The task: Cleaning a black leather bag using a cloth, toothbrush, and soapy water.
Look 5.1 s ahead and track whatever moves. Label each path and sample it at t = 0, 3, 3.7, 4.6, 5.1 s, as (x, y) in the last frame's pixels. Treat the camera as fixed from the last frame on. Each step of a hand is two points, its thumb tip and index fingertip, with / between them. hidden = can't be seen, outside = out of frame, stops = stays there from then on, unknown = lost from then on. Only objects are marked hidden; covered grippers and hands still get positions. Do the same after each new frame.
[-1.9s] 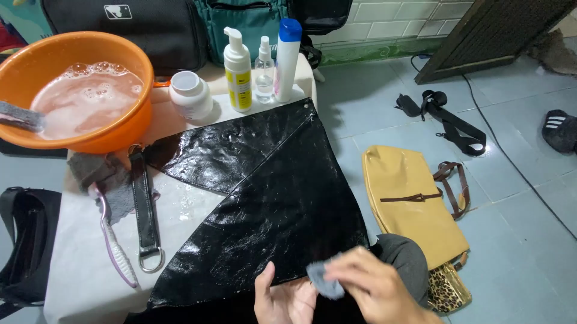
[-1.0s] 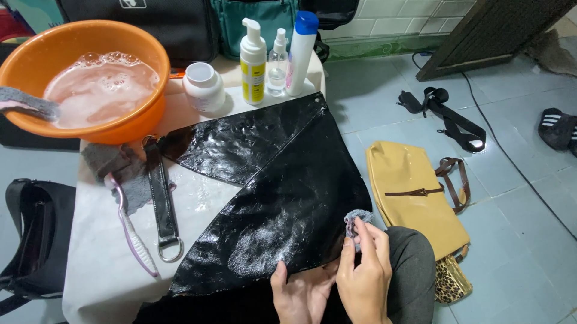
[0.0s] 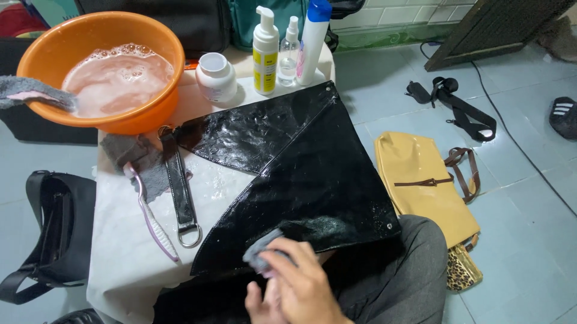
grey and pink cleaning cloth: (262, 251) hidden (290, 151) (292, 138) (318, 98)
glossy black leather bag: (296, 185) (288, 130) stops
left hand: (250, 288)/(273, 265) (245, 299)/(263, 279) (266, 250)/(261, 220) (273, 210)/(261, 178) (273, 214)/(260, 181)

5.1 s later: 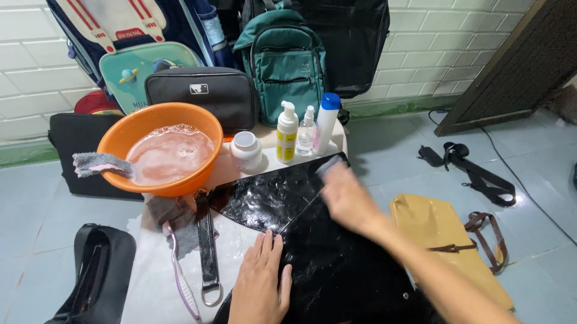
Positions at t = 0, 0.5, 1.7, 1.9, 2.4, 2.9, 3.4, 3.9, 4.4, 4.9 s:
grey and pink cleaning cloth: (330, 167) (252, 205) (151, 167) (140, 162) (162, 144) (170, 139) (169, 129) (160, 121) (170, 132) (176, 145)
left hand: (290, 272)/(278, 240) (291, 272)/(280, 240) (150, 167)/(150, 169) (130, 167)/(126, 170) (169, 145)/(164, 152) (177, 148)/(168, 146) (168, 141)/(169, 140) (148, 106)/(157, 100) (163, 145)/(165, 139) (177, 153)/(175, 143)
right hand: (324, 194)/(322, 178) (262, 215)/(254, 207) (149, 159)/(166, 157) (152, 156)/(159, 154) (172, 147)/(175, 149) (173, 151)/(185, 136) (167, 138)/(177, 128) (158, 133)/(162, 110) (188, 138)/(180, 137) (175, 143)/(182, 141)

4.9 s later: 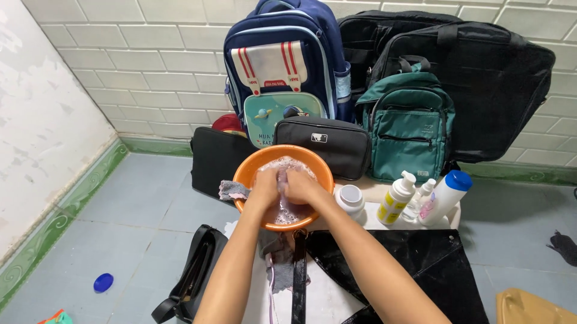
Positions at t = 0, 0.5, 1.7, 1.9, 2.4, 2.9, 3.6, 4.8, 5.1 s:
grey and pink cleaning cloth: (282, 183) (284, 183) (292, 180) (285, 184) (281, 186) (274, 186) (285, 178) (284, 195) (282, 190)
left hand: (281, 188)/(280, 178) (281, 177)/(278, 175) (276, 177)/(275, 172) (276, 182)/(273, 177) (273, 188)/(278, 181) (244, 192)/(251, 192) (277, 187)/(287, 166) (275, 178)/(279, 181) (274, 179)/(279, 179)
right hand: (285, 185)/(289, 182) (291, 197)/(294, 188) (305, 157)/(299, 156) (298, 173)/(294, 170) (291, 186)/(294, 182) (294, 194)/(291, 181) (284, 181)/(282, 182) (293, 182)/(292, 184) (289, 179)/(292, 174)

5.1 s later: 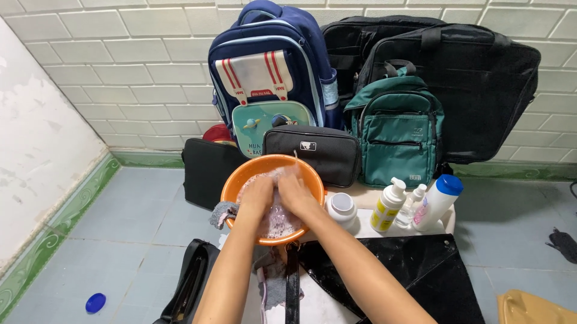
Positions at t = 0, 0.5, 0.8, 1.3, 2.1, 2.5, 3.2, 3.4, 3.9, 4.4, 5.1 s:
grey and pink cleaning cloth: (276, 200) (277, 191) (275, 184) (278, 176) (279, 184) (282, 180) (284, 183) (282, 181) (282, 186) stops
left hand: (267, 189)/(272, 189) (268, 182)/(268, 184) (258, 162)/(261, 162) (275, 152)/(275, 150) (275, 164)/(273, 149) (269, 169)/(271, 173) (279, 179)/(269, 166) (279, 184)/(272, 165) (292, 204)/(283, 188) (282, 193)/(279, 177) (279, 182)/(276, 183)
right hand: (282, 188)/(286, 183) (289, 193)/(288, 188) (289, 160)/(288, 162) (276, 155)/(272, 153) (292, 204)/(292, 168) (287, 183)/(290, 153) (289, 191)/(281, 163) (287, 193)/(280, 169) (285, 182)/(287, 177) (293, 190)/(290, 173) (298, 180)/(288, 176)

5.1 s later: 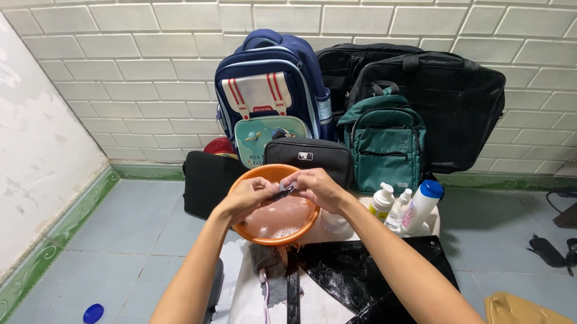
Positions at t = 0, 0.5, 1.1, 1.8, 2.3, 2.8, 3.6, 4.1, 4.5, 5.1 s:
grey and pink cleaning cloth: (282, 192) (286, 190) (271, 193) (277, 178) (271, 189) (277, 192) (279, 201) (278, 188) (254, 199) outside
left hand: (277, 186)/(274, 188) (288, 197)/(284, 198) (275, 193)/(264, 201) (275, 193)/(271, 198) (275, 183)/(265, 204) (271, 191)/(270, 186) (281, 203)/(272, 218) (263, 187)/(265, 179) (253, 219)/(249, 205) outside
right hand: (295, 184)/(285, 180) (283, 185)/(284, 185) (283, 199)/(265, 182) (281, 189)/(278, 174) (270, 184)/(274, 181) (278, 204)/(283, 205) (278, 186)/(280, 186) (264, 207)/(272, 192) (277, 199)/(272, 180) outside/(390, 311)

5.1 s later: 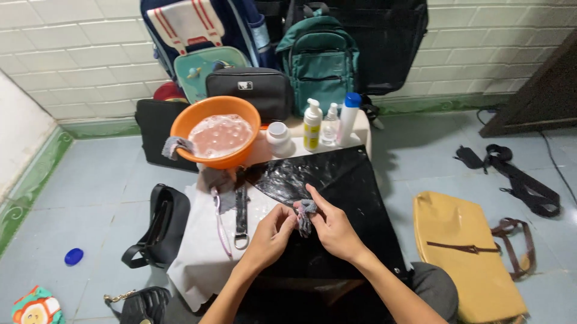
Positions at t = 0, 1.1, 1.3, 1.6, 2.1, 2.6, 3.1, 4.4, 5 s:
grey and pink cleaning cloth: (305, 215) (315, 229) (330, 228) (383, 179) (321, 184) (328, 210) (339, 236) (190, 239) (202, 226)
left hand: (296, 221)/(296, 222) (303, 209)/(306, 227) (314, 229)/(310, 226) (310, 235)/(303, 226) (275, 245)/(269, 232) (268, 250)/(266, 238) (273, 251)/(271, 239) (193, 256)/(174, 226) (204, 242)/(198, 218)
right hand: (310, 216)/(305, 186) (324, 227)/(323, 230) (337, 219)/(333, 216) (391, 174)/(390, 166) (296, 205)/(299, 185) (312, 242)/(307, 213) (307, 280)/(305, 241) (297, 222)/(295, 204) (314, 154)/(321, 140)

